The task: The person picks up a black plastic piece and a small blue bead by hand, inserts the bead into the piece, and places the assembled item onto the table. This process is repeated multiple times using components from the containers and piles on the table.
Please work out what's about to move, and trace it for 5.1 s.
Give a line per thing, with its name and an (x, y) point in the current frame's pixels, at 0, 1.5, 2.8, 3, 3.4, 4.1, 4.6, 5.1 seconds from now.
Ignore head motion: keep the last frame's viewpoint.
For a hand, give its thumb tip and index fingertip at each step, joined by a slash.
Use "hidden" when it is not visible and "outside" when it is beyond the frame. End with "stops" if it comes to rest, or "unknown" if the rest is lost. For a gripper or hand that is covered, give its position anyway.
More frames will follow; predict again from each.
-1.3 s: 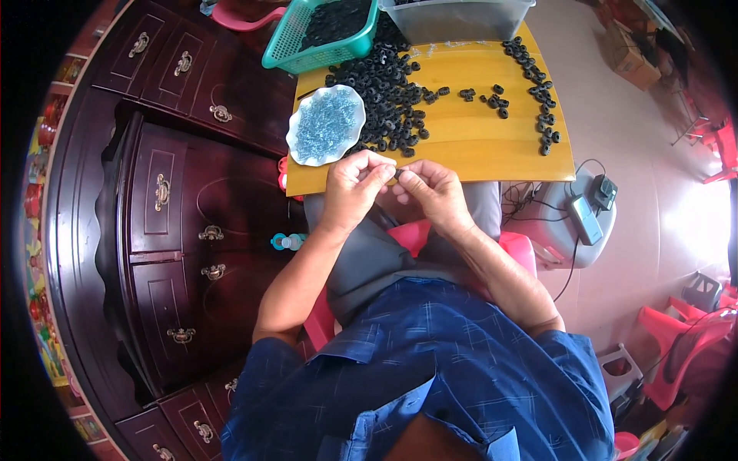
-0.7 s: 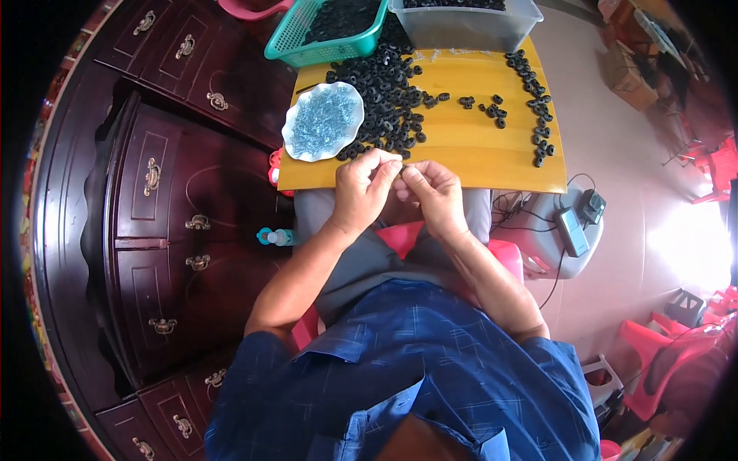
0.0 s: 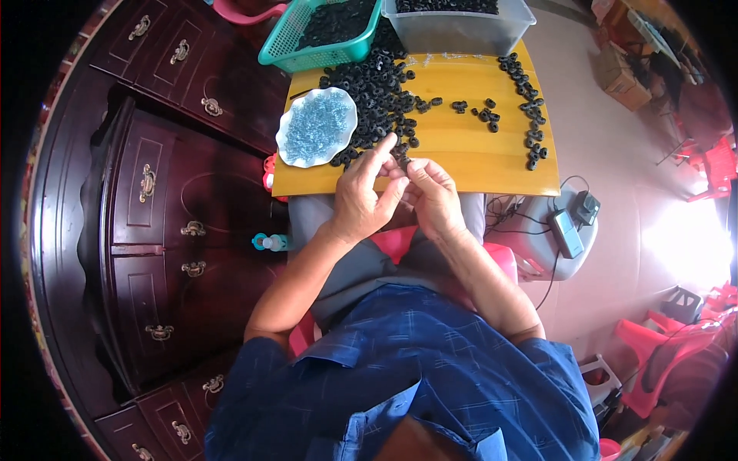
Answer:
small black plastic ring piece: (457, 105) (457, 105) (457, 105) (445, 116) (420, 140) (371, 190) (368, 184) (365, 183)
left hand: (404, 176)/(400, 146) (398, 179)/(399, 158) (396, 222)/(394, 222) (393, 222)/(392, 222) (390, 219)/(389, 218) (359, 191)/(365, 188) (358, 188)/(361, 184) (354, 187)/(358, 182)
right hand: (415, 165)/(407, 167) (412, 169)/(403, 172) (460, 95)/(462, 89) (465, 106)/(469, 100) (461, 104)/(468, 101) (371, 190)/(374, 185) (416, 108)/(411, 90) (441, 108)/(440, 96)

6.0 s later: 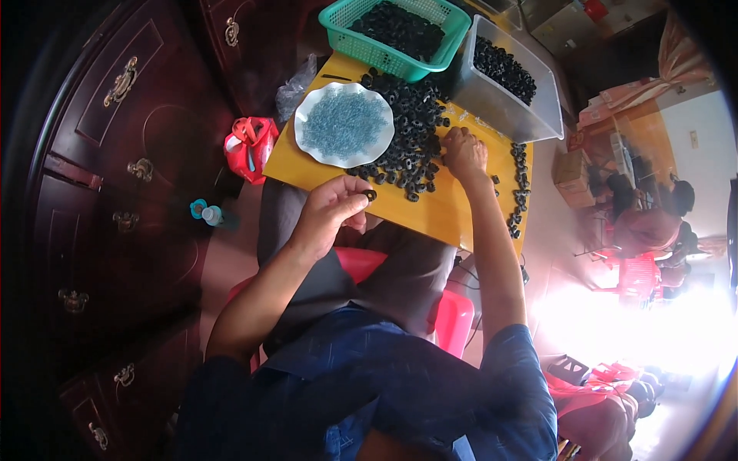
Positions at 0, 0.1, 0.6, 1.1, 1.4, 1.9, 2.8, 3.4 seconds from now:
small black plastic ring piece: (369, 195) (370, 195) (379, 206) (378, 215) (381, 221) (375, 214) stops
left hand: (362, 197)/(367, 190) (362, 196)/(369, 190) (372, 206)/(377, 202) (376, 218)/(378, 213) (380, 224)/(383, 221) (372, 214)/(375, 210) stops
right hand: (448, 142)/(450, 136) (457, 141)/(460, 135) (398, 205)/(394, 202) (389, 216)/(392, 213) (391, 219)/(392, 222) (466, 170)/(465, 166) (451, 190)/(451, 190) (416, 218)/(411, 211)

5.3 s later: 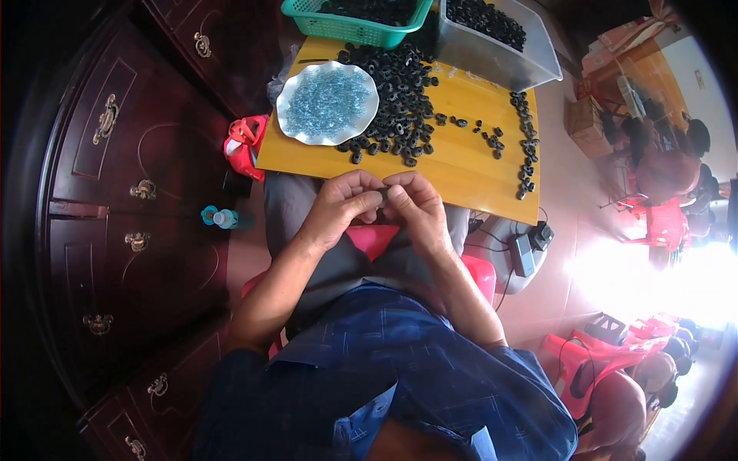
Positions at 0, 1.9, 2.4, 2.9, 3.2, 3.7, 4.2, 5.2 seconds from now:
left hand: (378, 194)/(381, 191) (380, 198)/(383, 193) (383, 201)/(384, 198) (384, 201)/(385, 199) (379, 194)/(382, 188) (379, 202)/(378, 180) (380, 200)/(376, 186) (371, 194)/(371, 176)
right hand: (393, 187)/(387, 182) (398, 189)/(391, 188) (394, 200)/(397, 200) (391, 202)/(395, 203) (387, 197)/(383, 206) (393, 185)/(375, 192) (398, 181)/(372, 192) (371, 190)/(366, 198)

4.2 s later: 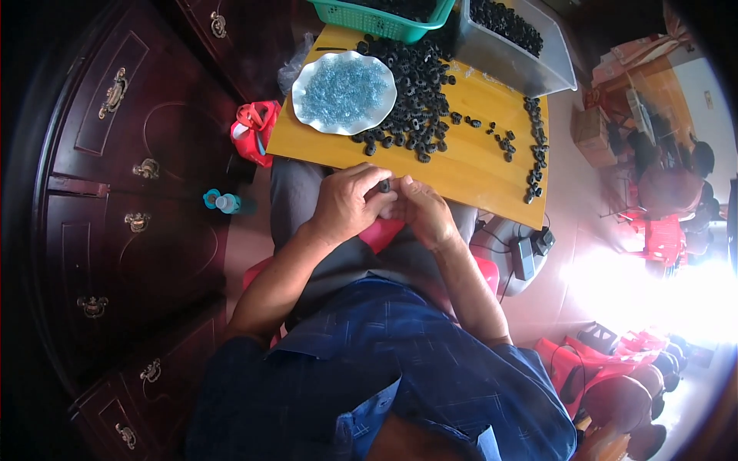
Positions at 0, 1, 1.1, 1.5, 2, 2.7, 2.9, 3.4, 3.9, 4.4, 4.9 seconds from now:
small black plastic ring piece: (507, 157) (507, 157) (507, 157) (507, 157) (507, 157) (507, 157) hidden hidden hidden (402, 184) (395, 194)
left hand: (392, 194)/(389, 179) (384, 187)/(385, 169) (383, 186)/(383, 167) (377, 175)/(365, 144) (373, 177)/(374, 169) (380, 187)/(382, 181) (383, 189)/(384, 183) (385, 191)/(387, 188) (386, 194)/(386, 188) (395, 185)/(395, 169) (394, 198)/(394, 190)
right hand: (411, 176)/(384, 185) (383, 183)/(378, 191) (382, 182)/(376, 190) (395, 111)/(395, 123) (486, 74)/(482, 73) (522, 140)/(519, 139) (507, 159)/(511, 155) (502, 156)/(508, 155) (508, 157)/(512, 159) (413, 182)/(401, 186) (404, 188)/(396, 197)

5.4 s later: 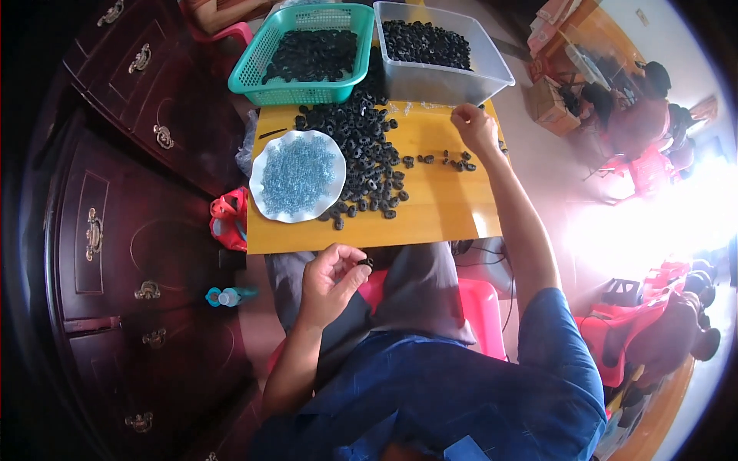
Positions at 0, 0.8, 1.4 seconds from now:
left hand: (366, 269)/(361, 260) (362, 265)/(357, 257) (348, 258)/(353, 250)
right hand: (452, 118)/(452, 115) (451, 121)/(454, 121) (396, 213)/(394, 217)

